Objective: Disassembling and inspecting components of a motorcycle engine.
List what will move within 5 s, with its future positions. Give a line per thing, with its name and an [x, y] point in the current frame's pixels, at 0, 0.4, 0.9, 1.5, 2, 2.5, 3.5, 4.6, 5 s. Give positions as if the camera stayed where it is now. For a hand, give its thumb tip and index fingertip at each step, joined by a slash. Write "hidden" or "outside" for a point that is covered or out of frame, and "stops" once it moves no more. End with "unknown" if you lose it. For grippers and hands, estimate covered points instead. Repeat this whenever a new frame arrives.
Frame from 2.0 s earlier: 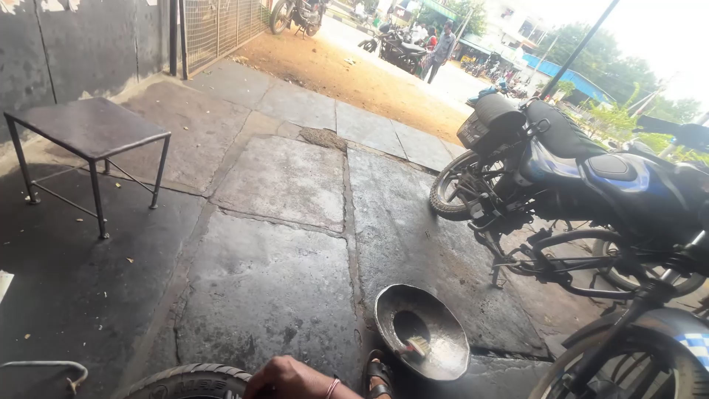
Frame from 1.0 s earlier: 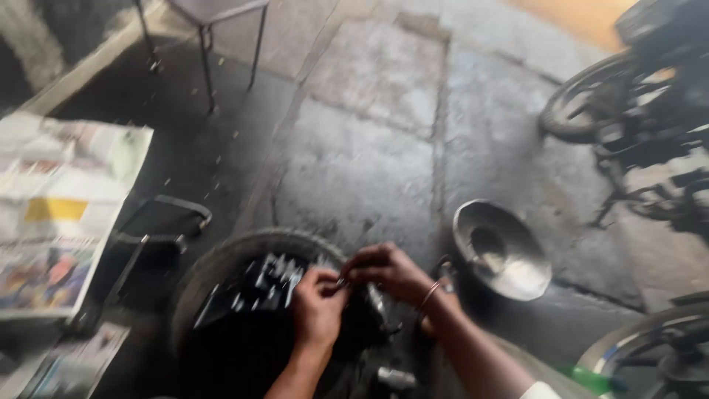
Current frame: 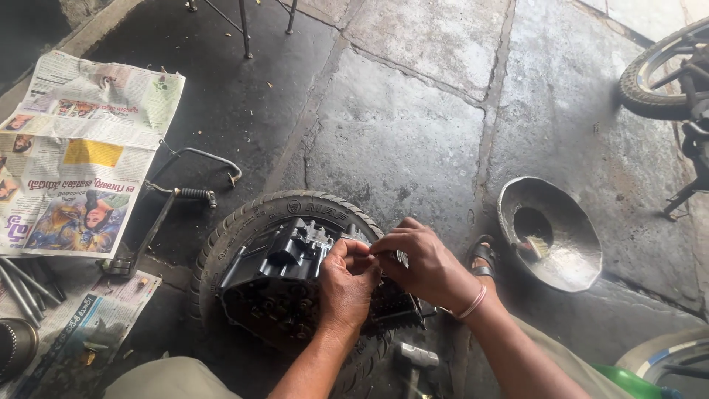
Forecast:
small metal bolt: [371, 256] [368, 261] [368, 271] [371, 241] [381, 249] [377, 249] [362, 254] [376, 251] [377, 258]
left hand: [382, 264]/[371, 252] [381, 261]/[361, 250] [372, 268]/[355, 254] [377, 236]/[370, 255] [384, 251]/[382, 249] [382, 252]/[379, 248] [371, 257]/[354, 242] [380, 259]/[351, 245] [376, 260]/[350, 249]
right hand: [382, 261]/[373, 250] [376, 263]/[363, 256] [374, 267]/[365, 261] [376, 256]/[382, 248] [403, 248]/[394, 239] [378, 239]/[377, 233] [368, 256]/[363, 249] [375, 245]/[375, 240] [373, 246]/[373, 239]

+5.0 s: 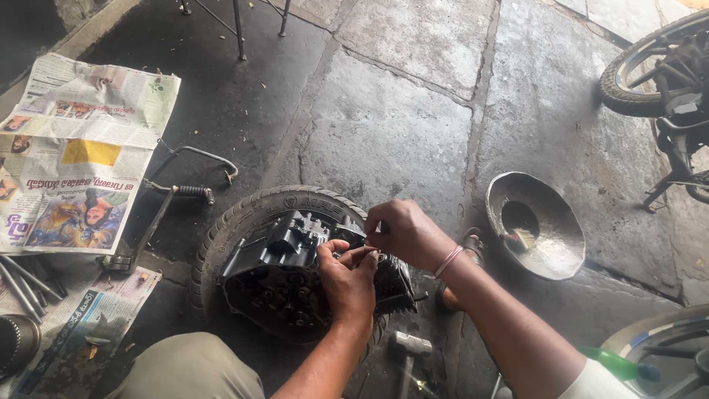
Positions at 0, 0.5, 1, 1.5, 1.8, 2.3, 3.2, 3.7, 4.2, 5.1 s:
small metal bolt: [376, 252] [357, 245] [355, 246] [364, 245] [370, 248] [364, 246] [376, 245] [376, 246] [377, 248] [383, 248]
left hand: [375, 254]/[349, 243] [370, 245]/[347, 239] [367, 245]/[350, 244] [376, 248]/[353, 239] [374, 249]/[353, 238] [372, 243]/[350, 236] [377, 247]/[375, 234] [377, 246]/[381, 235] [380, 247]/[383, 236] [385, 248]/[384, 240]
right hand: [371, 240]/[371, 234] [359, 233]/[365, 236] [358, 244]/[360, 239] [363, 235]/[371, 232] [368, 240]/[379, 238] [363, 238]/[379, 237] [423, 246]/[420, 246] [426, 270]/[416, 281] [419, 259]/[419, 253] [437, 265]/[416, 265]

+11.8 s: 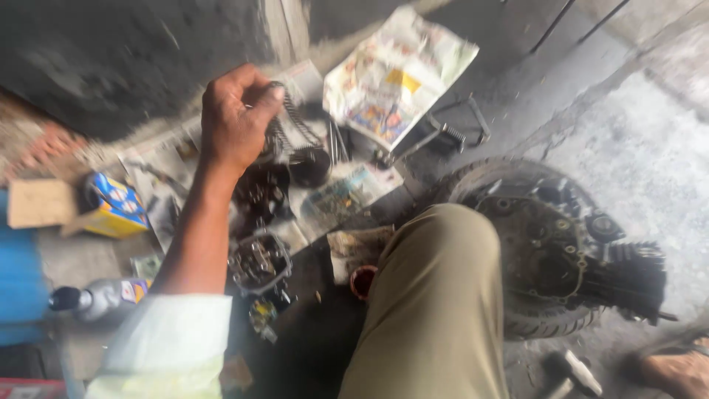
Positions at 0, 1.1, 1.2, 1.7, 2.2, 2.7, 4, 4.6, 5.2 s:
metal timing chain loop: [290, 116] outside outside outside outside outside outside [690, 375] [648, 358]
left hand: [281, 90]/[275, 96] outside outside [656, 356]/[658, 355] [640, 338]/[685, 355] [646, 349]/[640, 345] [638, 338]/[645, 344] [636, 340]/[660, 347] [634, 331]/[655, 339]

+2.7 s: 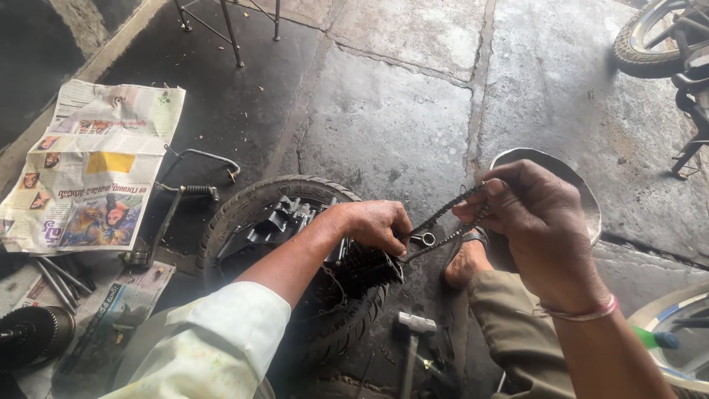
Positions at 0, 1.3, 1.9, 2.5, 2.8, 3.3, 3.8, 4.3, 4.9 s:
metal timing chain loop: [445, 224] [434, 251] [421, 262] [405, 261] [398, 274] [408, 244] [412, 257] [412, 238] [412, 240]
left hand: [399, 256]/[400, 253] [393, 250]/[402, 249] [393, 252]/[411, 245] [391, 244]/[407, 239] [392, 241]/[408, 237] [389, 251]/[398, 245] [392, 251]/[405, 235] [382, 249]/[396, 245] [382, 246]/[402, 244]
right hand: [490, 184]/[478, 187] [494, 205]/[481, 205] [443, 229]/[438, 225] [417, 261]/[418, 254] [407, 254]/[406, 245] [414, 231]/[411, 217] [433, 231]/[434, 220] [426, 224]/[425, 204] [426, 236]/[424, 226]

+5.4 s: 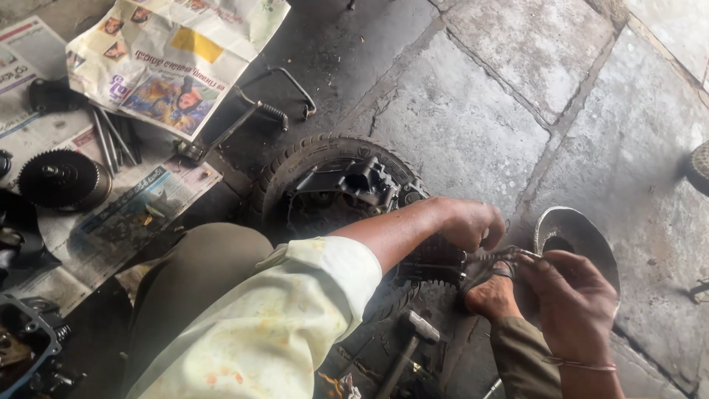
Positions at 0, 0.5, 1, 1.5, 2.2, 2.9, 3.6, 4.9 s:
metal timing chain loop: [498, 256] [490, 263] [478, 255] [493, 248] [491, 253] [485, 252] [489, 246] [486, 252]
left hand: [468, 249]/[486, 251] [472, 246]/[488, 248] [473, 242]/[485, 242] [484, 249]/[489, 242] [480, 240]/[492, 238] [489, 239]/[502, 230] [406, 281]/[398, 255] [390, 264]/[399, 258]
right hand: [540, 266]/[540, 255] [519, 270]/[519, 260] [493, 264]/[492, 253] [504, 257]/[505, 250] [500, 258]/[501, 250] [492, 263]/[492, 255] [495, 249]/[496, 243] [497, 255]/[498, 247]

